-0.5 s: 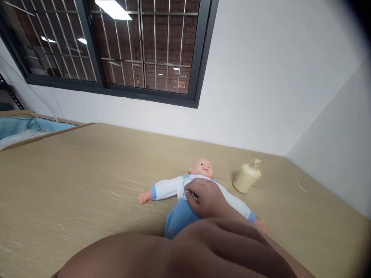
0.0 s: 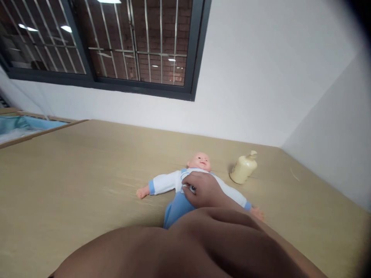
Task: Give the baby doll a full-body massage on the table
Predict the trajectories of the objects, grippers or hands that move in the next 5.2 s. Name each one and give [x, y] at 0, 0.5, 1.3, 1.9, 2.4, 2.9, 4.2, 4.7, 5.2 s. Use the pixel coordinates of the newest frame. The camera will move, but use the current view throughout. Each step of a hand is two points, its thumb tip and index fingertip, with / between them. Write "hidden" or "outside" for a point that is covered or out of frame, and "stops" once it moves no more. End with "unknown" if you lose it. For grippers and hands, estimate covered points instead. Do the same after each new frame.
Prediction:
baby doll in blue and white elephant outfit: [189, 193] [199, 203] [195, 203] [194, 204] [196, 203] [195, 206] [194, 205] [196, 207] [197, 207]
right hand: [185, 188]/[184, 187] [186, 200]/[185, 194] [205, 160]/[205, 155] [201, 161]/[201, 155] [203, 163]/[203, 157] [199, 169]/[197, 153] [201, 166]/[203, 152] [202, 162]/[201, 157] [202, 162]/[201, 159]

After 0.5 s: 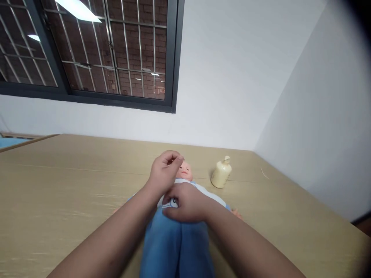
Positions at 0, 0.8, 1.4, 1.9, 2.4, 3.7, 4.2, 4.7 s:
left hand: [182, 157]/[182, 162] [182, 168]/[184, 165] [179, 169]/[180, 164] [179, 170]/[180, 165] [181, 167]/[183, 166] stops
right hand: [166, 212]/[165, 206] [185, 169]/[186, 164] [183, 170]/[183, 165] [185, 171]/[185, 166] [180, 178]/[177, 163] [182, 175]/[184, 161] [183, 171]/[183, 166] [183, 171]/[183, 168]

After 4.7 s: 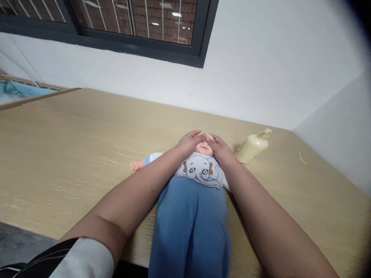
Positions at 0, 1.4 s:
left hand: [205, 135]/[203, 133] [189, 137]/[187, 139]

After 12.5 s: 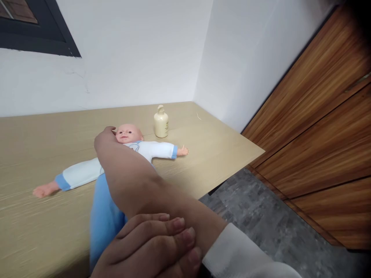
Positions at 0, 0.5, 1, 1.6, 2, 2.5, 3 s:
baby doll in blue and white elephant outfit: [113, 171] [113, 171] [113, 171] [113, 171] [123, 171] [121, 168] [120, 167]

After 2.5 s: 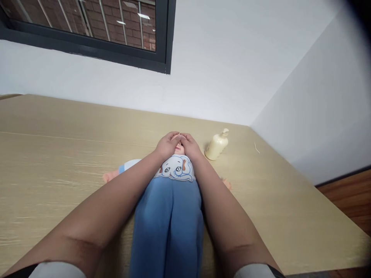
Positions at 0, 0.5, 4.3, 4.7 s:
left hand: [180, 136]/[181, 134] [175, 135]/[180, 135] [174, 144]/[178, 136] [178, 147]/[176, 135]
right hand: [180, 137]/[179, 136] [185, 137]/[180, 135] [185, 149]/[181, 136] [183, 152]/[182, 135]

